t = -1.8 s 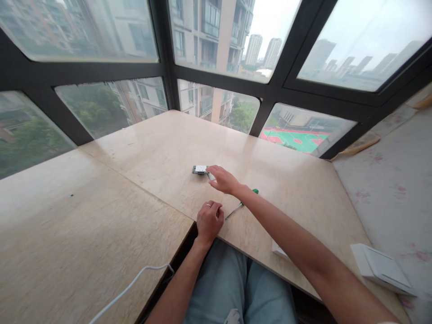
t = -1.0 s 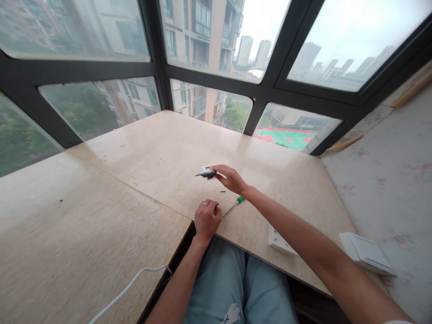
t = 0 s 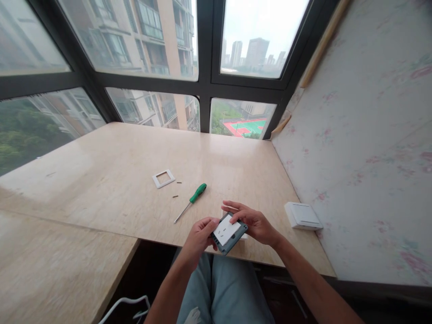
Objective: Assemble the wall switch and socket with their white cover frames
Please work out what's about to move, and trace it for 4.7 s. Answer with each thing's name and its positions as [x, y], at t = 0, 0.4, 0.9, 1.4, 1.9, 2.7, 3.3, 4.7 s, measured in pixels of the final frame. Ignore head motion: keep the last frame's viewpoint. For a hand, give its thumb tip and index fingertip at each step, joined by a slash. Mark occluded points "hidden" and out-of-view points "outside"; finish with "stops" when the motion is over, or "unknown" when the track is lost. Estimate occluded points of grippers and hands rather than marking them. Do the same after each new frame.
white socket module with dark rim: [227, 231] [233, 221] [245, 224] [236, 221] stops
left hand: [220, 218]/[222, 225] [228, 217]/[224, 221] [237, 227]/[231, 224] [225, 232]/[217, 209] [231, 238]/[226, 207] stops
right hand: [238, 227]/[230, 224] [251, 223]/[245, 205] [250, 242]/[250, 206] [241, 238]/[240, 206] [240, 241]/[239, 206] [241, 237]/[240, 211] [242, 238]/[240, 211] [241, 241]/[237, 218]

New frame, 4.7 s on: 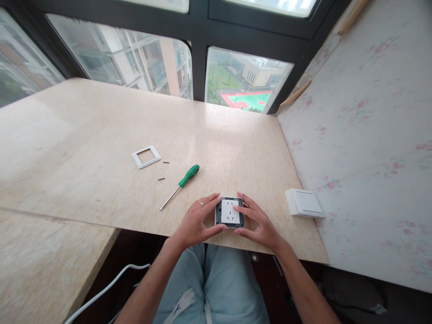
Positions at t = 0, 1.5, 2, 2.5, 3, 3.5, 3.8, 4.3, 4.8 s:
right hand: [236, 231]/[233, 207] [236, 227]/[232, 208] [236, 227]/[232, 208] [235, 226]/[236, 197] stops

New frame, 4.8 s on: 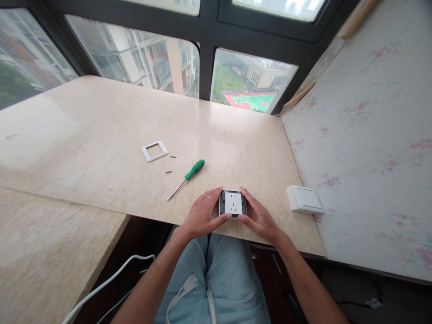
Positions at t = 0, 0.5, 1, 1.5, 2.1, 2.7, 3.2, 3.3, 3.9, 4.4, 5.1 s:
left hand: [230, 215]/[223, 189] [230, 215]/[223, 188] [231, 216]/[223, 188] [229, 214]/[223, 187] [228, 209]/[226, 190] [228, 209]/[225, 188] [227, 209]/[227, 189] [227, 209]/[227, 189] [223, 205]/[221, 185] [169, 177]/[165, 170] [162, 175]/[165, 176]

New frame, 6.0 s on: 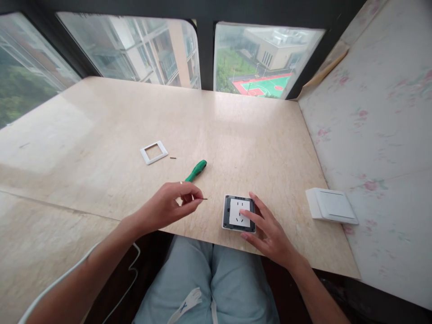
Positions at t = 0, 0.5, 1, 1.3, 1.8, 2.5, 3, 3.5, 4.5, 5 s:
white socket module with dark rim: [240, 213] [240, 213] [240, 213] [240, 213] [240, 213] [240, 213] [240, 212] [240, 213] [239, 214] [241, 222]
small metal screw: [204, 199] [231, 203] [230, 207] [230, 208] [230, 211] [229, 210] [229, 209] hidden hidden hidden
left hand: [199, 199]/[200, 202] [226, 204]/[233, 205] [225, 206]/[232, 209] [224, 209]/[233, 211] [225, 211]/[234, 213] [223, 216]/[232, 212] [228, 226]/[230, 196] [238, 230]/[240, 204] [241, 234]/[242, 204] [243, 236]/[240, 211]
right hand: [244, 232]/[241, 211] [245, 232]/[248, 201] [245, 232]/[242, 207] [245, 231]/[242, 208] [244, 231]/[242, 207] [245, 231]/[242, 208] [245, 231]/[242, 208] [245, 231]/[243, 209] [211, 166]/[210, 158] [173, 160]/[174, 162]

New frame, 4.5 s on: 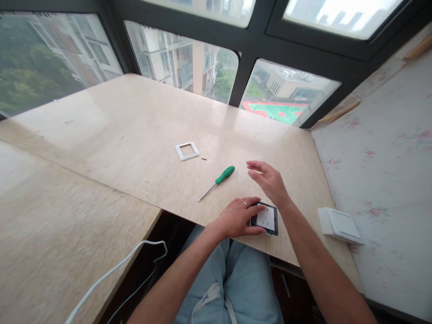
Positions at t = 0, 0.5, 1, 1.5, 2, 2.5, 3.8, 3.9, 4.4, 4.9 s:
small metal screw: [204, 158] [202, 158] [218, 161] [283, 198] [280, 216] [277, 216] stops
left hand: [266, 234]/[266, 209] [269, 236]/[264, 215] [267, 234]/[267, 209] [263, 230]/[265, 207] stops
right hand: [248, 170]/[245, 163] [205, 160]/[203, 162] [218, 161]/[217, 163] [285, 198]/[285, 195] [285, 217]/[280, 216] [282, 218]/[275, 217] stops

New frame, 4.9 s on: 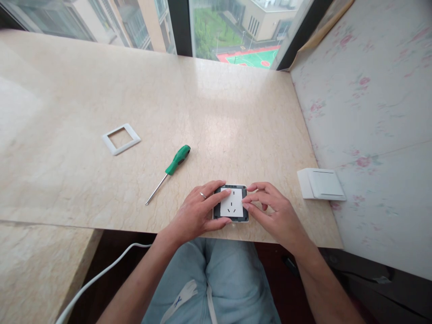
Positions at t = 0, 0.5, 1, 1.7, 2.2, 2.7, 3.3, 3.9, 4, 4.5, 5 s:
white socket module with dark rim: [231, 202] [231, 202] [231, 203] [231, 203] [231, 203] [232, 203] [231, 203] [232, 204] [232, 204] [223, 209] [231, 203]
green-handled screwdriver: [167, 174] [167, 174] [167, 174] [167, 174] [167, 174] [167, 174] [167, 174] [167, 174] [167, 174] [171, 174] [213, 159]
right hand: [247, 202]/[242, 204] [245, 203]/[243, 204] [248, 200]/[244, 204] [247, 200]/[243, 201] [249, 206]/[243, 203] [250, 210]/[242, 204] [253, 209]/[245, 202] [203, 162]/[206, 148] [186, 153]/[196, 142] [167, 159]/[174, 150] [237, 111]/[240, 107]

